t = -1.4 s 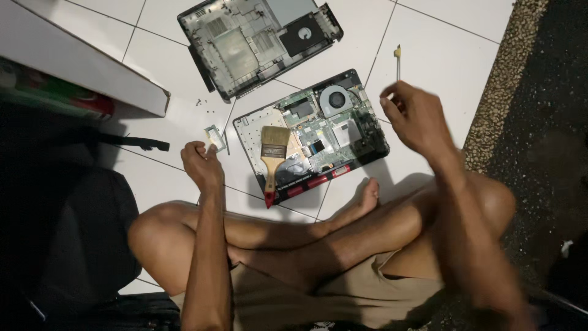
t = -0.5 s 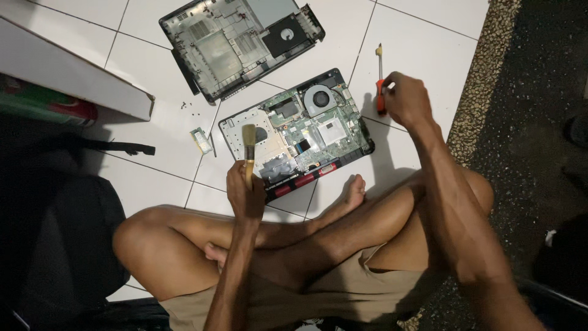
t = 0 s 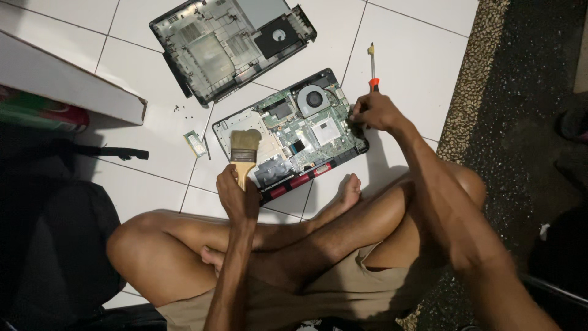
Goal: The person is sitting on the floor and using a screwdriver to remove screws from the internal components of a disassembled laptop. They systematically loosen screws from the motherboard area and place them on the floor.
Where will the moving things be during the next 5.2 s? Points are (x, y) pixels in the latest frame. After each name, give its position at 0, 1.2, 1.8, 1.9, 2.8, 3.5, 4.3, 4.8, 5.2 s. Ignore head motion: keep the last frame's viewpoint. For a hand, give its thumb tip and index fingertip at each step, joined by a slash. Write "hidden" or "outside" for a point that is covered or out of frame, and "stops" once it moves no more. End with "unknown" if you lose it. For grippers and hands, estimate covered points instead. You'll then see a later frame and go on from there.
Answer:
wooden paintbrush with red tip: (243, 160) (198, 175) stops
left hand: (247, 181)/(234, 166) (213, 189)/(191, 186) (285, 185)/(276, 169) (287, 191)/(278, 172) stops
right hand: (352, 119)/(353, 117) (376, 116)/(377, 115) (364, 124)/(361, 120) (369, 113)/(367, 109) (341, 107)/(343, 99) (329, 95)/(327, 85) (335, 91)/(335, 83) (350, 94)/(346, 87) (336, 104)/(335, 96)

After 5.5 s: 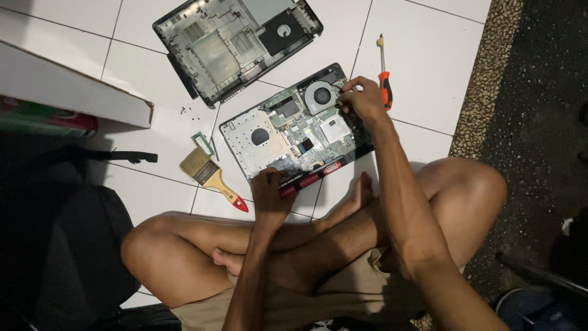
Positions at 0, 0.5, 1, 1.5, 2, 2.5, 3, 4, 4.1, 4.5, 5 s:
right hand: (341, 97)/(342, 90) (327, 115)/(328, 116) (364, 86)/(362, 82) (344, 94)/(335, 86) (339, 89)/(340, 87) (340, 92)/(354, 87) (378, 76)/(373, 76) (348, 157)/(354, 158) (348, 157)/(352, 157) (338, 165)/(343, 162) (342, 155)/(341, 154)

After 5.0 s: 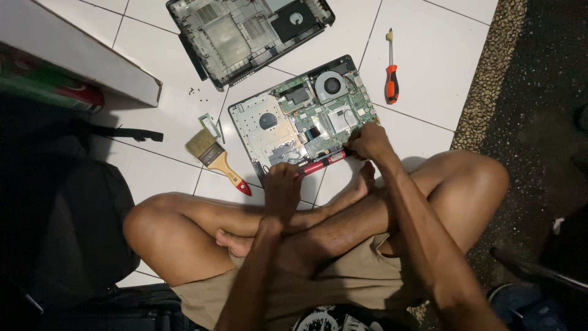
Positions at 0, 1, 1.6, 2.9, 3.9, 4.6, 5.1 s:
orange and black screwdriver: (391, 68) (391, 68) (382, 111) (354, 128) (380, 110) (366, 135) (364, 138)
left hand: (304, 175)/(298, 169) (227, 165)/(207, 165) (319, 181)/(317, 156) (321, 151)/(315, 142) (319, 142)/(316, 136) (322, 161)/(322, 156) (327, 165)/(322, 155)
right hand: (347, 146)/(345, 145) (390, 79)/(405, 67) (401, 103)/(394, 98) (369, 133)/(369, 115) (395, 112)/(399, 99) (377, 133)/(381, 120) (373, 141)/(373, 128)

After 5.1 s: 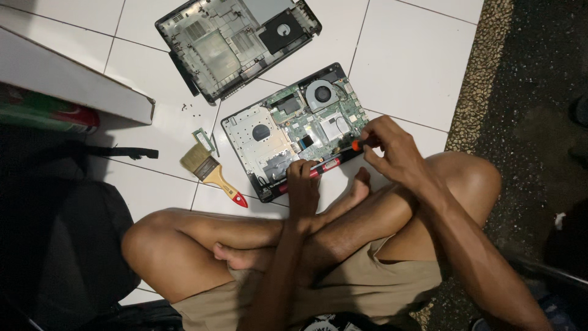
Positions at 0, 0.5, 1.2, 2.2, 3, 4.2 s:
orange and black screwdriver: (355, 146) (349, 130) (347, 120) (337, 117) stops
laptop with exposed motherboard: (299, 131) (289, 118) (283, 111) stops
left hand: (321, 173)/(316, 163) (315, 157)/(308, 149) (312, 153)/(305, 143) (309, 127)/(314, 121) (315, 142)/(310, 140) (316, 143)/(310, 141)
right hand: (364, 149)/(363, 136) (361, 129)/(360, 115) (361, 117)/(362, 106) (337, 116)/(337, 92) (344, 111)/(339, 95) (341, 120)/(331, 102)

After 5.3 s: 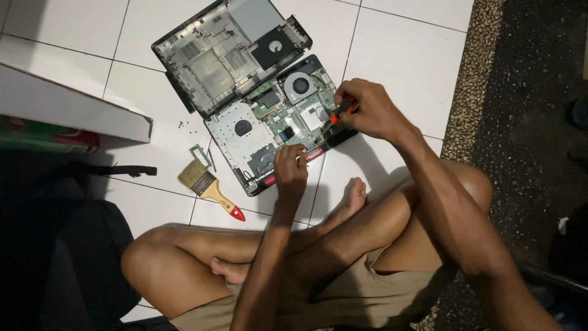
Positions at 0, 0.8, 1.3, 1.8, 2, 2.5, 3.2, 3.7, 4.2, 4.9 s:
orange and black screwdriver: (332, 121) (331, 123) (332, 122) (323, 127) (322, 119) (319, 125) (328, 112) (356, 81) (356, 92) (366, 138)
left hand: (306, 153)/(305, 150) (305, 154)/(305, 151) (306, 154)/(305, 151) (321, 134)/(321, 132) (320, 133)/(318, 130) (324, 137)/(320, 134) (311, 151)/(310, 146) (196, 138)/(196, 131) (198, 139)/(208, 146) (248, 160)/(244, 168)
right hand: (343, 117)/(339, 102) (344, 119)/(338, 103) (344, 117)/(338, 101) (333, 133)/(309, 114) (327, 128)/(316, 88) (351, 112)/(342, 122) (334, 103)/(335, 89) (371, 63)/(376, 62) (378, 73)/(377, 63) (347, 115)/(350, 112)

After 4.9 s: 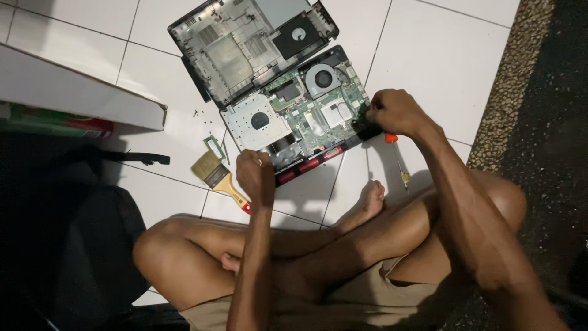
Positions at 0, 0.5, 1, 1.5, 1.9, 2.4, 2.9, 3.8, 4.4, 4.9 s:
left hand: (261, 156)/(257, 163) (267, 153)/(268, 162) (314, 167)/(301, 151) (288, 134)/(294, 140) (301, 108)/(302, 107) (302, 109)/(303, 108) (299, 108)/(301, 104) (302, 108)/(303, 106) (294, 107)/(293, 100) (294, 104)/(280, 86)
right hand: (369, 117)/(372, 112) (367, 117)/(380, 102) (364, 126)/(374, 110) (358, 130)/(374, 114) (359, 126)/(372, 111) (359, 126)/(372, 111) stops

